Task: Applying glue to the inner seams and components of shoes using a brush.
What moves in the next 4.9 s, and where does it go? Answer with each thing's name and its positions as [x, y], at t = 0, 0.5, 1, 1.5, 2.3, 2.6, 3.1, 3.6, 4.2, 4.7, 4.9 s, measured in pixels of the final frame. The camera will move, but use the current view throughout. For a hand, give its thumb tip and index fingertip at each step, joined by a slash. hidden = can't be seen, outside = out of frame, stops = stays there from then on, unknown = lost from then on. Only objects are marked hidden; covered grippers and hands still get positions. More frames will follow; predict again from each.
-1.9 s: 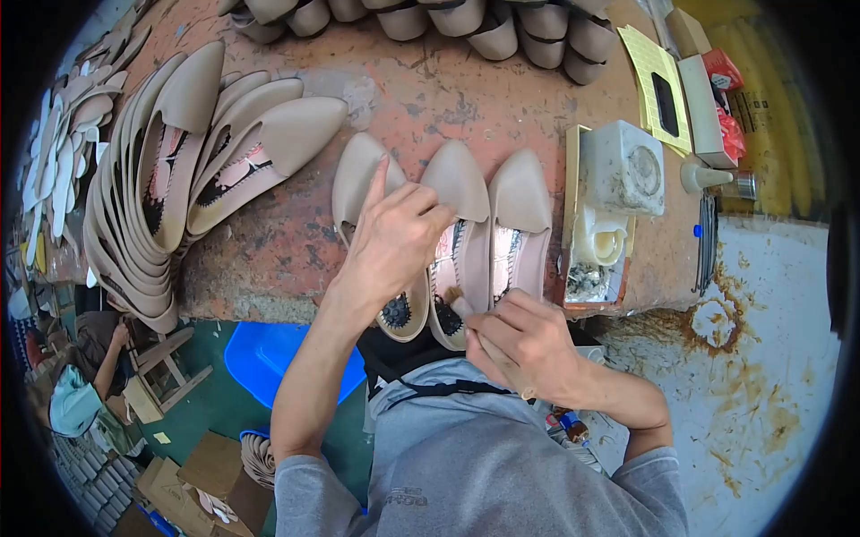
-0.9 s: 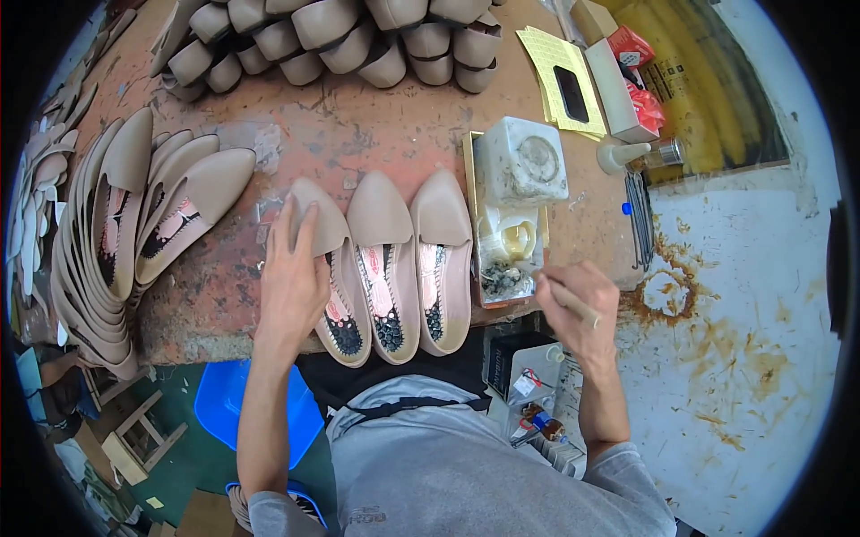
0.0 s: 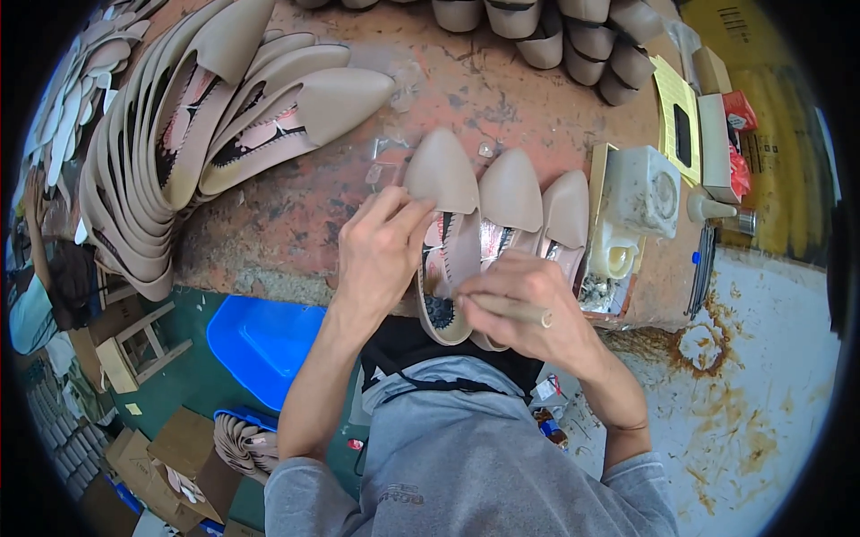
wooden-handled glue brush: [494, 306] [484, 285] [468, 281] [666, 275] [671, 287] [674, 294] [677, 283] [568, 296] [535, 312] [656, 298] [656, 315]
beige pointed shoe: [204, 94] [204, 94] [204, 94] [204, 94] [187, 97] [327, 79] [513, 204] [550, 248] [544, 256] stops
beige pointed shoe: hidden hidden hidden hidden hidden hidden [393, 192] [472, 229] [475, 234] stops
beige pointed shoe: hidden hidden hidden hidden hidden hidden hidden [398, 208] [410, 228] [412, 235] [412, 235]
left hand: [427, 217]/[428, 200] [430, 221]/[432, 206] [427, 209]/[426, 198] [522, 345]/[517, 322] [165, 136]/[153, 124] [226, 161]/[227, 128] [534, 189]/[518, 183] [396, 298]/[394, 274] [456, 331]/[447, 299] [539, 233]/[554, 221] [528, 240]/[549, 224]
right hand: [468, 306]/[467, 294] [460, 276]/[461, 263] [452, 278]/[451, 260] [671, 261]/[661, 254] [680, 281]/[671, 271] [678, 287]/[670, 275] [683, 282]/[681, 252] [539, 304]/[562, 279] [524, 320]/[535, 302] [644, 292]/[647, 288] [642, 300]/[647, 296]

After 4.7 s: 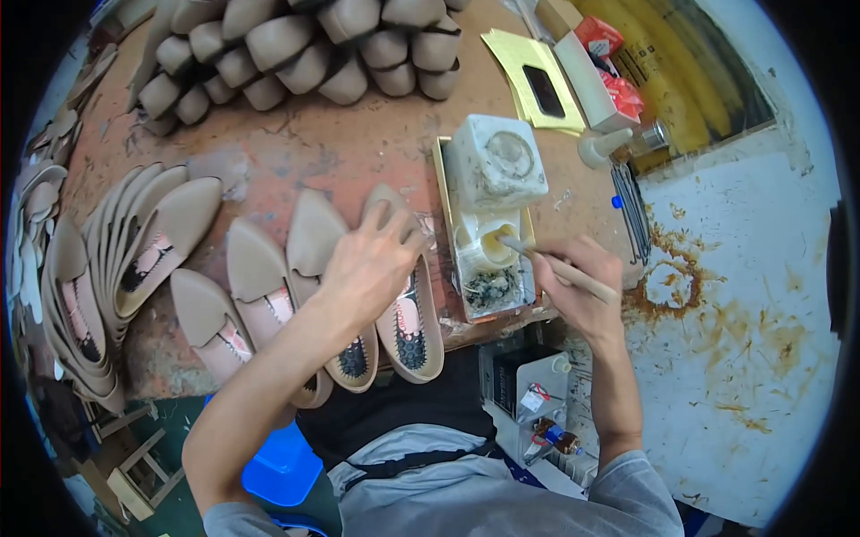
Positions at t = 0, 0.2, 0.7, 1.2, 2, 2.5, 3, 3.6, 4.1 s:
wooden-handled glue brush: [554, 263] [558, 281] [547, 298] [463, 304] [440, 327] [576, 326] [546, 300] [426, 332] [395, 349]
left hand: [396, 257]/[407, 238] [382, 269]/[395, 244] [380, 271]/[386, 254] [379, 273]/[388, 255] [374, 272]/[385, 254] [328, 278]/[356, 231] [318, 270]/[339, 226] [311, 286]/[311, 272] [313, 286]/[314, 268]
right hand: [536, 263]/[537, 258] [534, 273]/[537, 266] [540, 281]/[540, 277] [447, 313]/[447, 300] [436, 322]/[427, 293] [529, 289]/[530, 292] [539, 285]/[538, 284] [411, 332]/[411, 313] [387, 357]/[375, 342]

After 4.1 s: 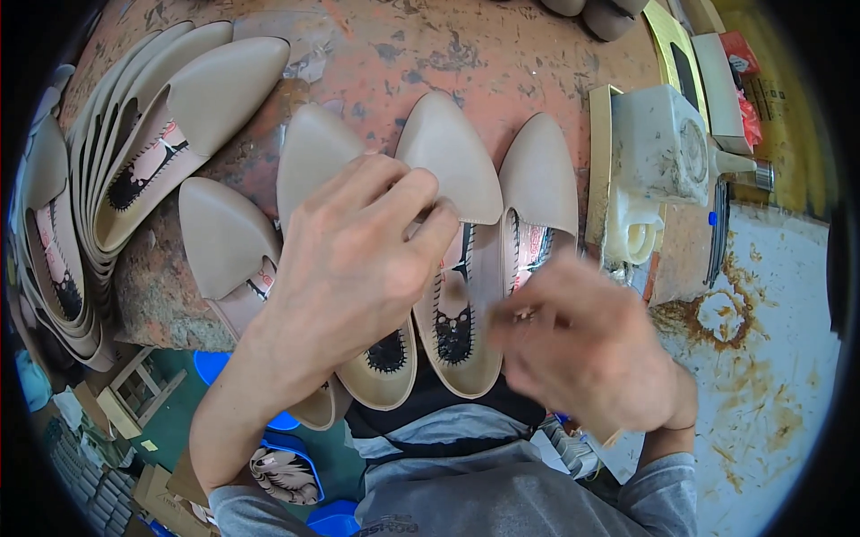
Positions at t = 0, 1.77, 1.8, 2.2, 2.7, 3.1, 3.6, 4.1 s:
wooden-handled glue brush: [537, 356] [698, 311] [696, 313] [501, 360] [473, 367] [446, 336] [592, 384] [695, 315]
beige pointed shoe: [453, 244] [475, 248] stops
beige pointed shoe: [339, 255] [380, 261] [380, 258] [370, 264] [370, 262] [364, 262] [385, 261] [385, 261]
beige pointed shoe: [249, 293] [249, 293] [249, 293] [249, 293] [249, 293] [249, 293] [261, 306] [302, 289]
left hand: [428, 234]/[441, 210] [322, 240]/[348, 159] [320, 243]/[344, 167] [345, 247]/[343, 224] [360, 246]/[361, 222] [354, 242]/[358, 220] [253, 288]/[256, 209] [278, 231]/[286, 169]
right hand: [519, 360]/[517, 344] [675, 305]/[677, 304] [675, 304]/[678, 302] [474, 348]/[478, 332] [464, 389]/[435, 364] [442, 323]/[425, 289] [584, 363]/[590, 354] [687, 299]/[689, 295]

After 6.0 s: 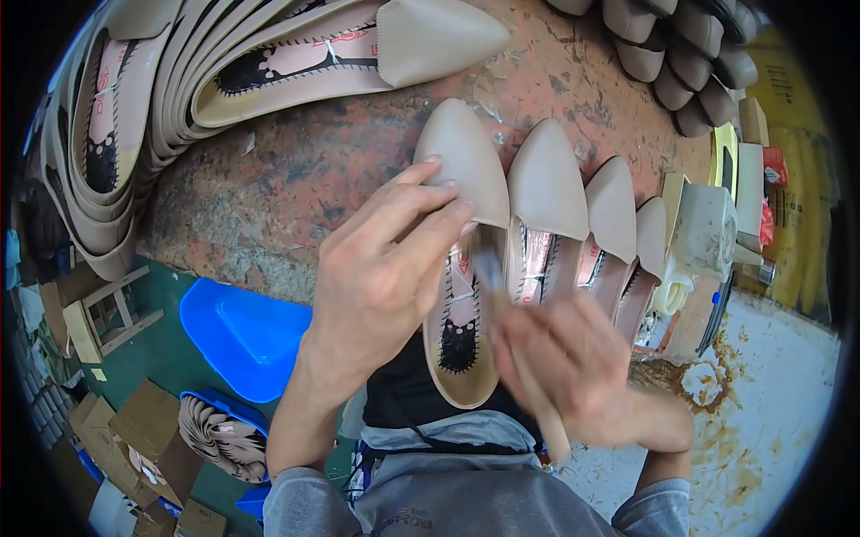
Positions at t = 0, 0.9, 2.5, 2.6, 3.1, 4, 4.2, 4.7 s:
wooden-handled glue brush: [517, 352] [737, 377] [722, 355] [720, 365] [723, 347] [692, 364] [707, 380] [690, 339]
beige pointed shoe: [464, 252] [446, 255] hidden hidden hidden hidden hidden hidden
beige pointed shoe: [352, 56] [352, 56] [345, 50] [353, 23] [612, 225] [723, 330] [723, 330] [709, 306]
beige pointed shoe: hidden hidden hidden hidden [433, 108] [503, 199] [553, 224] [563, 237]
beige pointed shoe: hidden hidden hidden hidden hidden [423, 138] [495, 181] [496, 212]
left hand: [446, 224]/[465, 203] [544, 405]/[565, 354] [238, 52]/[243, 29] [241, 41]/[248, 26] [577, 175]/[560, 139] [415, 271]/[432, 226] [490, 347]/[561, 286] [556, 368]/[580, 323]
right hand: [508, 340]/[507, 309] [758, 382]/[744, 368] [737, 354]/[729, 339] [734, 364]/[726, 349] [736, 355]/[732, 329] [695, 360]/[697, 352] [711, 371]/[709, 369] [686, 328]/[690, 323]

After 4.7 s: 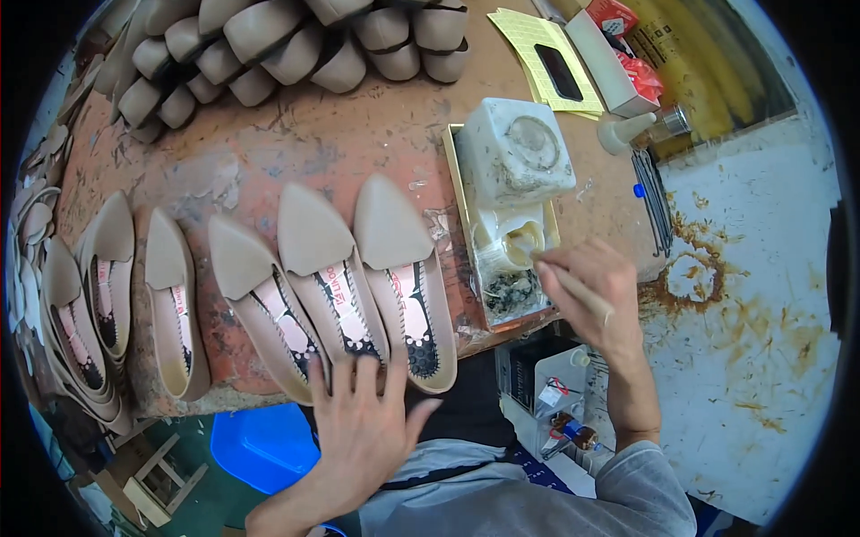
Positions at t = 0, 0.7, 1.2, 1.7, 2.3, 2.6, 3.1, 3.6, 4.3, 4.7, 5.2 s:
wooden-handled glue brush: [564, 279] [593, 297] [484, 331] [468, 337] [460, 361] [610, 331] [583, 314] [504, 329] [418, 359] [408, 406] [606, 280]
beige pointed shoe: [407, 282] [393, 276] [388, 272] [395, 274] [400, 278] stops
left hand: [410, 389]/[399, 343] [384, 270]/[385, 258] [380, 277]/[382, 263] [381, 272]/[383, 257] [383, 271]/[386, 259] [320, 265]/[342, 206] [315, 276]/[331, 221] [321, 284]/[316, 274] [322, 286]/[318, 269] [318, 286]/[316, 273] [242, 297]/[254, 235]
right hand: [551, 271]/[552, 263] [571, 289]/[577, 289] [476, 340]/[478, 315] [468, 352]/[454, 334] [445, 347]/[445, 323] [560, 296]/[562, 290] [575, 291]/[575, 286] [492, 347]/[497, 314] [398, 344]/[383, 332] [397, 392]/[390, 371] [574, 268]/[575, 264]

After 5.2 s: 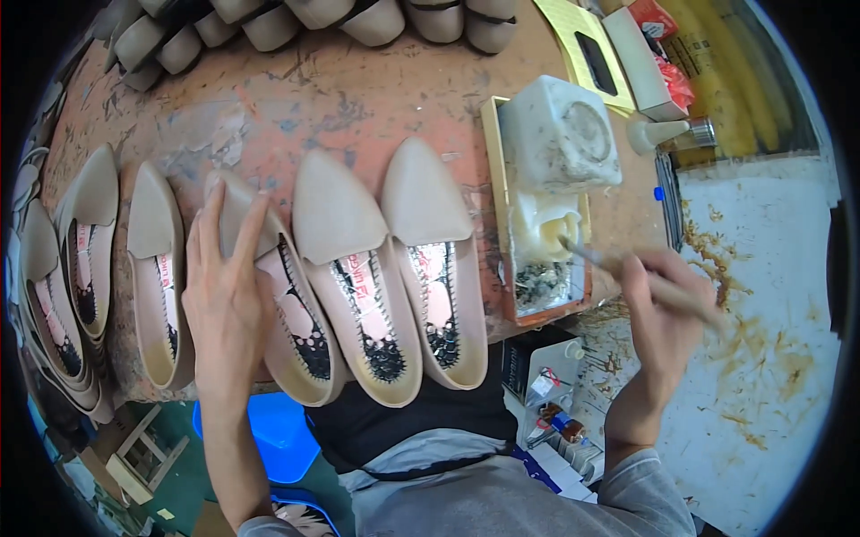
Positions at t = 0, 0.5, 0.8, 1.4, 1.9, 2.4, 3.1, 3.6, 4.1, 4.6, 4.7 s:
wooden-handled glue brush: [642, 282] [630, 326] [624, 312] [365, 407] [333, 348] [345, 379] [627, 293] [629, 296] [260, 359] [273, 393] [266, 360]
beige pointed shoe: [277, 287] [289, 306] [287, 306] stops
beige pointed shoe: [159, 274] [159, 274] [159, 274] [159, 274] [159, 274] [159, 274] [226, 320] [234, 325] [219, 321] stops
left hand: [234, 272]/[252, 199] [252, 285]/[266, 222] [253, 301]/[248, 264] [269, 290]/[258, 272] [268, 289]/[259, 269] [212, 290]/[188, 272] [200, 303]/[199, 237] [198, 306]/[181, 258] [217, 307]/[198, 291] [211, 304]/[199, 285] [207, 301]/[197, 283]
right hand: [613, 266]/[612, 260] [602, 290]/[608, 289] [597, 295]/[606, 298] [355, 407]/[337, 389] [321, 324]/[296, 305] [351, 377]/[330, 355] [623, 279]/[624, 272] [606, 284]/[609, 287] [258, 372]/[237, 354] [267, 364]/[240, 354] [261, 336]/[228, 324]

